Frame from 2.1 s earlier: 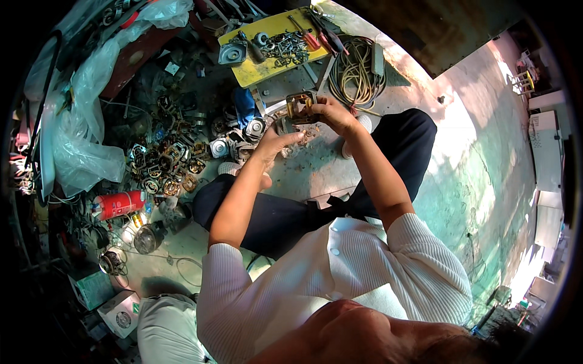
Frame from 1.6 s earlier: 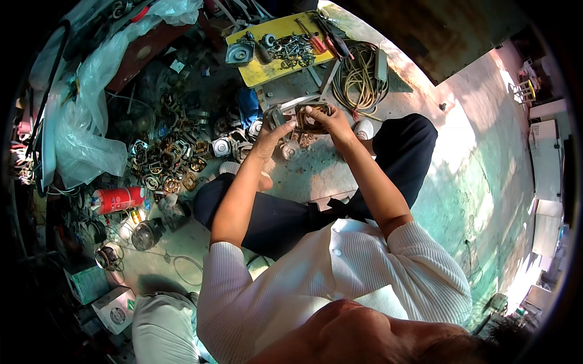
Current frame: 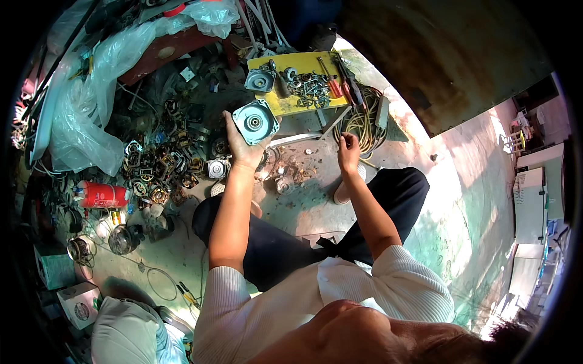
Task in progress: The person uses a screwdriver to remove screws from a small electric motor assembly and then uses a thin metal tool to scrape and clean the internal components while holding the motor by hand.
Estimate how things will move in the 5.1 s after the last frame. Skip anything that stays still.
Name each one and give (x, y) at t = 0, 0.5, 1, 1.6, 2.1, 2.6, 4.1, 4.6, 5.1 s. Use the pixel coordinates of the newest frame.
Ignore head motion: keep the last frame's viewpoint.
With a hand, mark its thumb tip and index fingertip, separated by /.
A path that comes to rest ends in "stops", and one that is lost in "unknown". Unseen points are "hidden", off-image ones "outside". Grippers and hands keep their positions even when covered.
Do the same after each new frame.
square silver motor end cover: (255, 122) (253, 122) (261, 126) (268, 136) (271, 140) (270, 137) (276, 138) (279, 132) (276, 131)
long black-handled screwdriver: (349, 81) (343, 72) (327, 129) (306, 163) (311, 179) (302, 175) (347, 109) (338, 72) (330, 98)
left hand: (223, 112)/(256, 103) (219, 113)/(254, 102) (232, 113)/(264, 108) (247, 119)/(275, 113) (255, 122)/(279, 116) (251, 117)/(281, 115) (259, 121)/(285, 123) (261, 115)/(287, 114) (256, 115)/(284, 114)
right hand: (339, 137)/(340, 134) (343, 88)/(359, 89) (346, 144)/(336, 135) (329, 180)/(321, 169) (332, 191)/(319, 185) (322, 190)/(308, 173) (358, 119)/(359, 109) (351, 75)/(348, 70) (346, 102)/(344, 93)

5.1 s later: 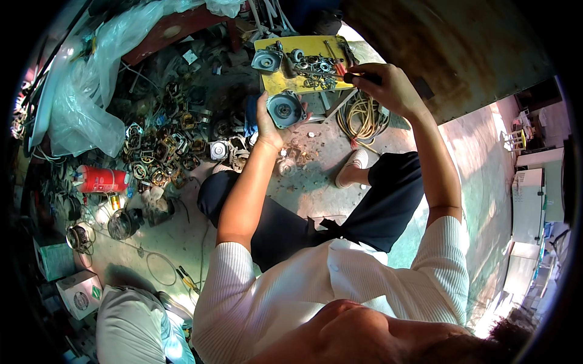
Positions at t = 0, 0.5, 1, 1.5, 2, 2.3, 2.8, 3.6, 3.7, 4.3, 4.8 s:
long black-handled screwdriver: (341, 76) (329, 122) (328, 130) (328, 133) (329, 135) (324, 140) (327, 140) (319, 144) (318, 145) (331, 139) (339, 126)
right hand: (357, 81)/(354, 73) (352, 130)/(346, 120) (350, 129)/(341, 133) (347, 139)/(346, 150) (343, 143)/(337, 149) (339, 141)/(336, 155) (342, 150)/(335, 152) (326, 156)/(329, 141) (323, 159)/(327, 143) (344, 151)/(336, 144) (350, 139)/(343, 130)

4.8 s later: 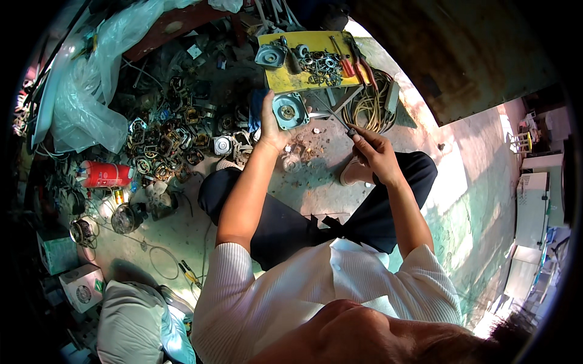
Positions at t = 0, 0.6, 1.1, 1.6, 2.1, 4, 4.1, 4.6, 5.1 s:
square silver motor end cover: (289, 111) (292, 101) (290, 109) (300, 120) (296, 117) (291, 77) (291, 68) (298, 65) (300, 66)
long black-handled screwdriver: (343, 124) (343, 115) (335, 126) (339, 131) (339, 126) (334, 96) (334, 85) (349, 76) (354, 78)
left hand: (270, 90)/(296, 93) (269, 83)/(299, 82) (269, 87)/(299, 88) (288, 95)/(311, 103) (282, 92)/(305, 97) (271, 58)/(298, 59) (273, 48)/(297, 50) (281, 48)/(304, 52) (283, 48)/(307, 52)
right hand: (355, 137)/(348, 127) (352, 125)/(347, 117) (350, 141)/(346, 124) (359, 141)/(346, 128) (359, 135)/(349, 124) (351, 109)/(343, 94) (350, 98)/(341, 84) (363, 92)/(358, 78) (367, 93)/(364, 78)

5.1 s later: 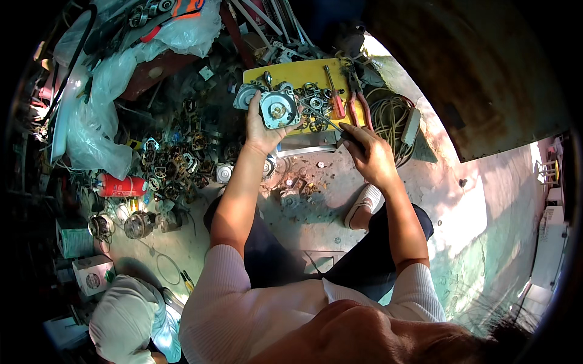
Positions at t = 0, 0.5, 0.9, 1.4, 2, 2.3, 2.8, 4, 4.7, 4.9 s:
square silver motor end cover: (278, 110) (262, 134) (243, 142) (230, 143) (231, 141) (233, 140) (234, 139) (256, 157) (217, 176) (216, 175)
long black-handled screwdriver: (334, 126) (315, 147) (304, 157) (300, 159) (298, 159) (297, 160) (300, 154) (321, 155) (333, 174) (329, 177)
left hand: (257, 92)/(287, 92) (262, 114)/(282, 110) (247, 120)/(273, 114) (248, 123)/(270, 115) (244, 121)/(265, 111) (240, 120)/(263, 110) (251, 124)/(266, 111) (266, 130)/(280, 128) (218, 176)/(230, 184) (233, 171)/(239, 178)
right hand: (349, 144)/(348, 125) (333, 163)/(324, 148) (323, 166)/(314, 152) (319, 168)/(308, 153) (315, 168)/(306, 153) (312, 170)/(306, 156) (316, 167)/(308, 152) (342, 171)/(333, 159) (339, 178)/(337, 173) (336, 180)/(334, 174)

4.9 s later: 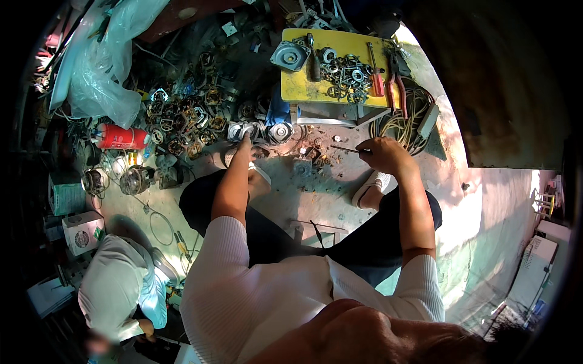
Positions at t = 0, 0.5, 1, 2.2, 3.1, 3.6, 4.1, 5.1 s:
long black-handled screwdriver: (357, 151) (353, 133) (358, 112) (421, 70) (391, 45) (394, 44) (394, 41) (394, 66)
square silver motor end cover: (290, 56) (290, 56) (242, 69) hidden hidden hidden hidden hidden
small cylindrical metal rotor: (327, 56) (327, 56) (327, 56) (327, 56) outside outside outside hidden
left hand: (249, 129)/(252, 138) (287, 77)/(261, 59) (261, 72)/(221, 71) (326, 58)/(320, 43) outside outside outside (188, 27)/(170, 22)
right hand: (364, 156)/(362, 150) (370, 147)/(362, 134) (374, 126)/(366, 113) (423, 86)/(419, 76) (394, 61)/(391, 52) (395, 60)/(392, 53) (394, 60)/(391, 52) (390, 88)/(400, 76)

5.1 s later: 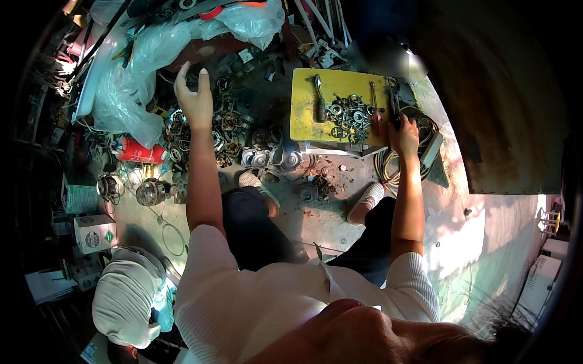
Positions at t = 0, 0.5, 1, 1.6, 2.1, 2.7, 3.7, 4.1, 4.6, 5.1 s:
long black-handled screwdriver: (394, 103) (397, 116) stops
dusty round ribbed motor: hidden hidden hidden hidden hidden (234, 124) (258, 151) (264, 150) (272, 158) (293, 173)
left hand: (206, 70)/(189, 62) (221, 108)/(212, 103) (265, 134)/(265, 132) (274, 123)/(272, 118) (272, 115)/(273, 110) (235, 124)/(226, 122) (249, 152)/(239, 134) (264, 150)/(258, 115) (206, 149)/(196, 136) (267, 187)/(282, 179)
right hand: (390, 124)/(400, 112) (399, 116)/(410, 107) (281, 191)/(275, 184) (302, 189)/(296, 178) (303, 191)/(298, 177) (299, 192)/(296, 173) (264, 172)/(268, 137) (271, 168)/(277, 138) (284, 170)/(290, 151) (297, 197)/(311, 170)

